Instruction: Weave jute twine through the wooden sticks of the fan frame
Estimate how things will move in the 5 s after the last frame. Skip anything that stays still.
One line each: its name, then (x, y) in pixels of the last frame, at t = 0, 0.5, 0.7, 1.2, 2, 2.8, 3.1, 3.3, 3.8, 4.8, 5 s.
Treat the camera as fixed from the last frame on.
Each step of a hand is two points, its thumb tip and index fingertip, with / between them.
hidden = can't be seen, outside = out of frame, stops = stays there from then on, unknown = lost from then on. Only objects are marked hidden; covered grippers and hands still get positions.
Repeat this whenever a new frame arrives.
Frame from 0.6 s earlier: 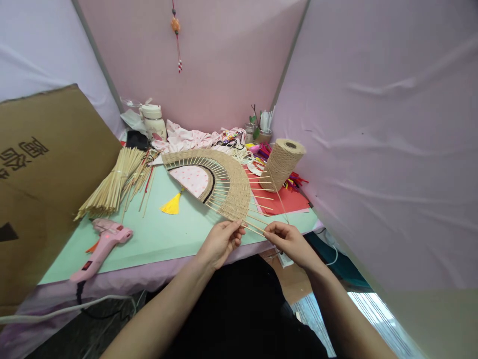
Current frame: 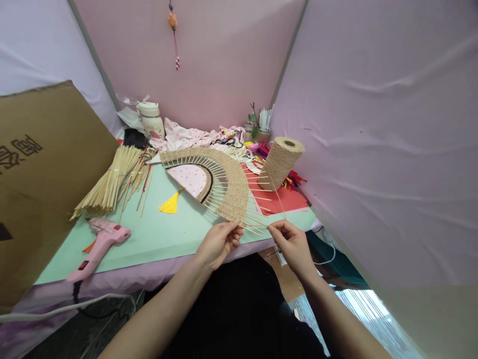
jute twine strand: (267, 226) (259, 221) (251, 211) (252, 208) (262, 217) (263, 217) (264, 217) (262, 225) (268, 239) (243, 217) (243, 212)
right hand: (268, 226)/(270, 232) (257, 220)/(260, 226) (251, 209)/(251, 212) (252, 207)/(252, 212) (264, 216)/(264, 221) (264, 216)/(264, 221) (263, 216)/(263, 222) (263, 222)/(267, 230) (268, 238)/(274, 246) (233, 221)/(237, 227) (241, 213)/(243, 221)

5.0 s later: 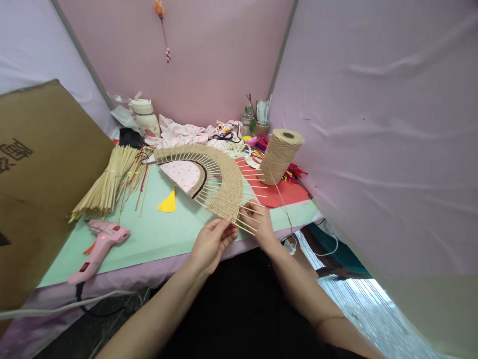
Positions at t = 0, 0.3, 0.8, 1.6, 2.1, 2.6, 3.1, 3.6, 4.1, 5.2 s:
jute twine strand: (243, 207) (248, 209) (252, 209) (266, 234) (262, 215) (257, 212) (260, 218) (253, 217) (259, 217) (271, 238)
left hand: (235, 215)/(232, 224) (235, 219)/(233, 222) (235, 223)/(236, 224) (237, 223)/(240, 228) (236, 224)/(237, 226) (238, 229)/(241, 231) (243, 230)/(249, 230) (232, 222)/(248, 224) (237, 225)/(242, 227) (234, 231)/(235, 233)
right hand: (241, 208)/(243, 216) (247, 208)/(249, 215) (252, 207)/(254, 214) (267, 235)/(268, 241) (261, 215)/(262, 221) (257, 211)/(257, 216) (260, 217)/(261, 223) (252, 215)/(254, 223) (259, 217)/(260, 224) (271, 237)/(274, 243)

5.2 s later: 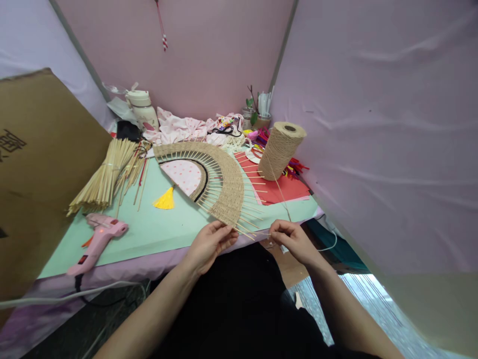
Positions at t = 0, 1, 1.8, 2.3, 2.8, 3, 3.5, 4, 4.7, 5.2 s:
pink hot glue gun: (101, 236) (101, 236) (160, 246) (204, 249) (203, 250) (204, 250) (204, 249) (205, 249) (136, 241) (98, 232)
jute twine strand: (270, 233) (249, 236) (250, 231) (253, 229) stops
left hand: (232, 227)/(233, 228) (171, 230)/(165, 223) (161, 257)/(171, 261) (210, 258)/(215, 260) (210, 257)/(214, 264) (211, 258)/(214, 264) (211, 258)/(213, 265) (211, 258)/(212, 266) (144, 253)/(135, 249) (132, 239)/(113, 228)
right hand: (270, 232)/(273, 239) (243, 238)/(245, 238) (246, 234)/(248, 234) stops

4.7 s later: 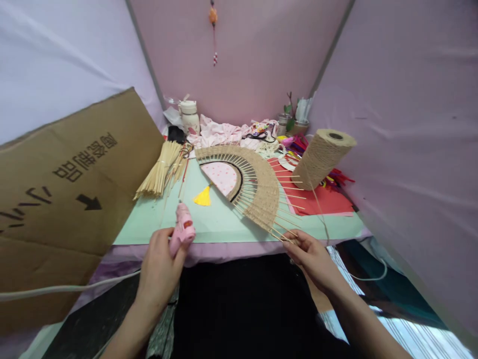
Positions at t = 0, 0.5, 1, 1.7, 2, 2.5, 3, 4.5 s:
pink hot glue gun: (182, 227) (158, 214) stops
jute twine strand: (286, 238) (288, 238) (290, 236) (298, 241) (294, 242) (272, 226) (272, 228) (285, 246)
left hand: (187, 239)/(179, 234) (179, 225)/(165, 213) (269, 216)/(260, 229) (266, 215)/(257, 227) (266, 214)/(256, 227) (264, 215)/(256, 229) (258, 227)/(256, 225) (263, 235)/(263, 230)
right hand: (282, 240)/(282, 240) (282, 240)/(284, 239) (289, 236)/(285, 235) (304, 243)/(312, 237) (292, 241)/(297, 238) (261, 226)/(270, 237) (266, 229)/(277, 240) (284, 248)/(283, 255)

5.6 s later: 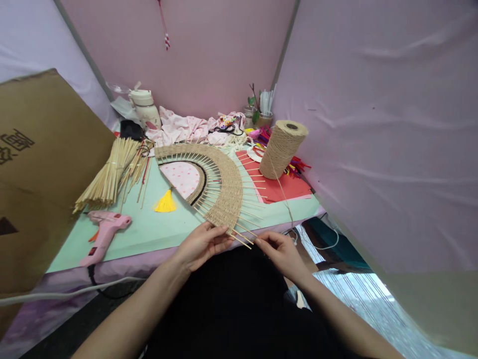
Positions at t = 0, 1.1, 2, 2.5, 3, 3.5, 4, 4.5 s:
jute twine strand: (255, 238) (245, 216) (267, 229) (267, 228) (265, 222) (245, 207) stops
left hand: (230, 228)/(226, 225) (240, 231)/(237, 230) (235, 231)/(231, 233) (234, 231)/(230, 235) (235, 228)/(228, 233) (238, 233)/(233, 234) (232, 221)/(237, 227) (231, 220)/(235, 220)
right hand: (256, 238)/(255, 244) (244, 213)/(249, 222) (266, 229)/(267, 235) (266, 228)/(269, 233) (267, 221)/(266, 226) (240, 207)/(241, 213) (242, 205)/(242, 211) (241, 203)/(242, 209)

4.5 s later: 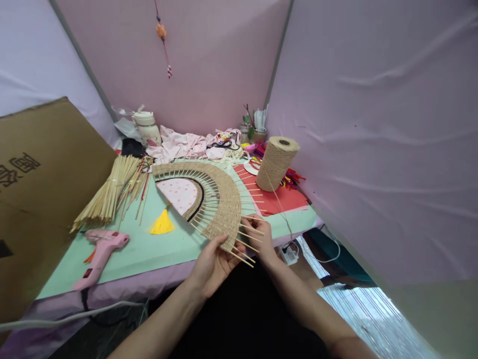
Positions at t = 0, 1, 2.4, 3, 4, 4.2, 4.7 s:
jute twine strand: (243, 219) (265, 220) (242, 205) (243, 204) (262, 201) (262, 201) (254, 200)
left hand: (230, 235)/(235, 235) (230, 235)/(238, 234) (188, 252)/(223, 275) (218, 227)/(227, 216) (211, 236)/(222, 223) stops
right hand: (239, 217)/(241, 223) (265, 220)/(265, 223) (239, 203)/(243, 208) (239, 202)/(243, 206) (263, 200)/(263, 204) (264, 202)/(263, 204) (255, 199)/(256, 204)

